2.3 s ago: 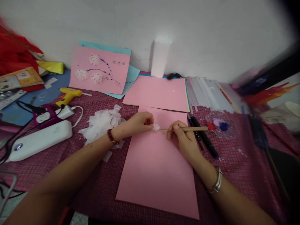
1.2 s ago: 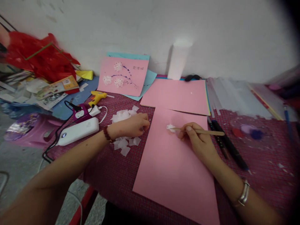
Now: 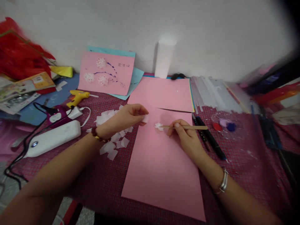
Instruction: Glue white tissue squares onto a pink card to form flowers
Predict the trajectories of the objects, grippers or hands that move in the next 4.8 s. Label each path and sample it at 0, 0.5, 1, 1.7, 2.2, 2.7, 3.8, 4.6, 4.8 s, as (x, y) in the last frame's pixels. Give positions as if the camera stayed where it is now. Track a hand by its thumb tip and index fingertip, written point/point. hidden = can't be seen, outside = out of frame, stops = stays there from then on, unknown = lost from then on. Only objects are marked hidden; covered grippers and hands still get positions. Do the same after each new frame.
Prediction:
wooden stick: (185, 127) (192, 128) (185, 127) (186, 128) (185, 127) (184, 133) (181, 137) (191, 128) (190, 129)
white tissue square: (145, 118) (158, 125) (157, 124) (153, 123) (156, 127) (160, 127) (159, 128) hidden hidden
left hand: (147, 118)/(148, 115) (157, 124)/(160, 121) (156, 123)/(157, 122) (153, 122)/(154, 120) (155, 126)/(157, 126) (158, 126)/(159, 127) (158, 125)/(160, 126) (135, 108)/(137, 111) (123, 138)/(129, 142)
right hand: (174, 123)/(172, 129) (181, 123)/(178, 131) (174, 124)/(172, 131) (175, 124)/(172, 131) (174, 123)/(172, 128) (173, 129)/(170, 135) (168, 132)/(166, 137) (181, 123)/(177, 128) (179, 124)/(176, 128)

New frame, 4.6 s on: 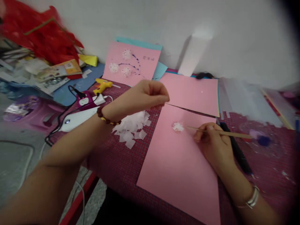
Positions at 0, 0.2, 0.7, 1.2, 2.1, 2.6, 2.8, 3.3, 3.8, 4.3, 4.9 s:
wooden stick: (217, 133) (217, 133) (209, 140) (203, 141) (205, 139) (203, 143) (201, 144) (204, 141) (209, 136) (204, 141) (199, 142)
white tissue square: hidden hidden (140, 127) (151, 126) (170, 124) (170, 124) (170, 124) (171, 126) (177, 127) stops
left hand: (164, 102)/(165, 106) (143, 130)/(148, 135) (146, 129)/(147, 132) (167, 121)/(167, 122) (169, 123)/(169, 123) (169, 123)/(169, 125) (169, 123)/(169, 125) (169, 124)/(171, 126) (174, 126)/(177, 123) (174, 126)/(176, 125) (175, 119)/(175, 118)
right hand: (206, 126)/(201, 130) (203, 127)/(198, 130) (197, 134)/(193, 138) (191, 135)/(186, 136) (193, 133)/(188, 136) (192, 137)/(187, 141) (190, 138)/(185, 140) (192, 135)/(188, 138) (197, 130)/(193, 133) (193, 134)/(188, 138) (189, 134)/(185, 138)

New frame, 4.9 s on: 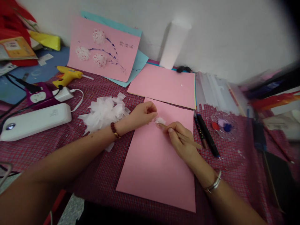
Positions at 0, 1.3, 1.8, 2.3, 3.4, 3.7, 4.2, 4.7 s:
wooden stick: (180, 136) (190, 134) (191, 134) (192, 133) (187, 129) (188, 129) (197, 136) (188, 134)
white tissue square: hidden (108, 147) (110, 145) (94, 142) (152, 144) (163, 144) (162, 125) (163, 126)
left hand: (157, 114)/(157, 113) (103, 144)/(101, 149) (104, 157)/(106, 156) (104, 142)/(107, 147) (150, 124)/(151, 127) (156, 134)/(158, 138) (157, 123)/(156, 125) (158, 120)/(159, 123)
right hand: (170, 129)/(167, 133) (180, 128)/(177, 132) unknown

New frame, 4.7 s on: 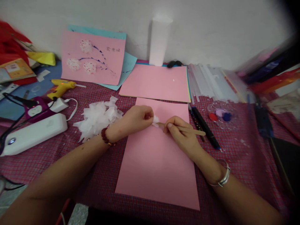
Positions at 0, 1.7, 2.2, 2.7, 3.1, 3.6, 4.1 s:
wooden stick: (181, 129) hidden (176, 134) (176, 129) (176, 129) (178, 135) (172, 135)
white tissue square: hidden hidden (151, 115) (145, 116) (151, 122) stops
left hand: (150, 118)/(151, 121) (107, 136)/(109, 139) (147, 116)/(147, 119) (142, 115)/(140, 115) (146, 122)/(150, 124) (146, 120)/(149, 119) (148, 118)/(148, 118)

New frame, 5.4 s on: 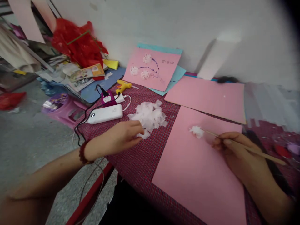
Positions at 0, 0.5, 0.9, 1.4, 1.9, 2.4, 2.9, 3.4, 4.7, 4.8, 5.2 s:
wooden stick: (241, 146) (241, 147) (245, 149) (245, 153) (240, 149) (237, 147) (241, 151) (239, 150) (235, 156) (233, 156) (236, 150)
white tissue square: (145, 134) (145, 133) (138, 128) (199, 124) (193, 123) (191, 124) (190, 122) (190, 122) (188, 122) (188, 122) (187, 126)
left hand: (142, 135)/(144, 136) (141, 136)/(141, 137) (143, 126)/(144, 129) (195, 121)/(197, 120) (190, 122)/(190, 122) (192, 122)/(190, 122) (190, 121)/(188, 121) (189, 121)/(188, 121) (189, 121)/(189, 121) (189, 121)/(189, 121) (189, 124)/(189, 124)
right hand: (222, 141)/(221, 138) (222, 140)/(222, 138) (222, 141)/(221, 139) (226, 145)/(222, 149) (223, 143)/(220, 147) (221, 140)/(217, 143) (222, 145)/(220, 148) (222, 143)/(219, 146) (218, 147)/(215, 150) (217, 146)/(214, 150) (221, 143)/(218, 145)

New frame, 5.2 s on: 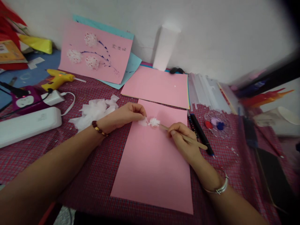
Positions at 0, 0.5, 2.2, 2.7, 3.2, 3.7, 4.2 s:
wooden stick: (182, 136) (186, 134) (187, 137) (185, 139) (183, 140) (178, 141) (179, 136)
white tissue square: (143, 122) (158, 124) hidden hidden hidden hidden hidden
white tissue square: hidden hidden (88, 146) (86, 145) (93, 143) (149, 123) (148, 127)
left hand: (145, 119)/(145, 120) (154, 123)/(153, 127) (86, 153)/(86, 151) (80, 147)/(82, 150) (84, 147)/(86, 151) (144, 124)/(144, 126) (142, 126)/(144, 130)

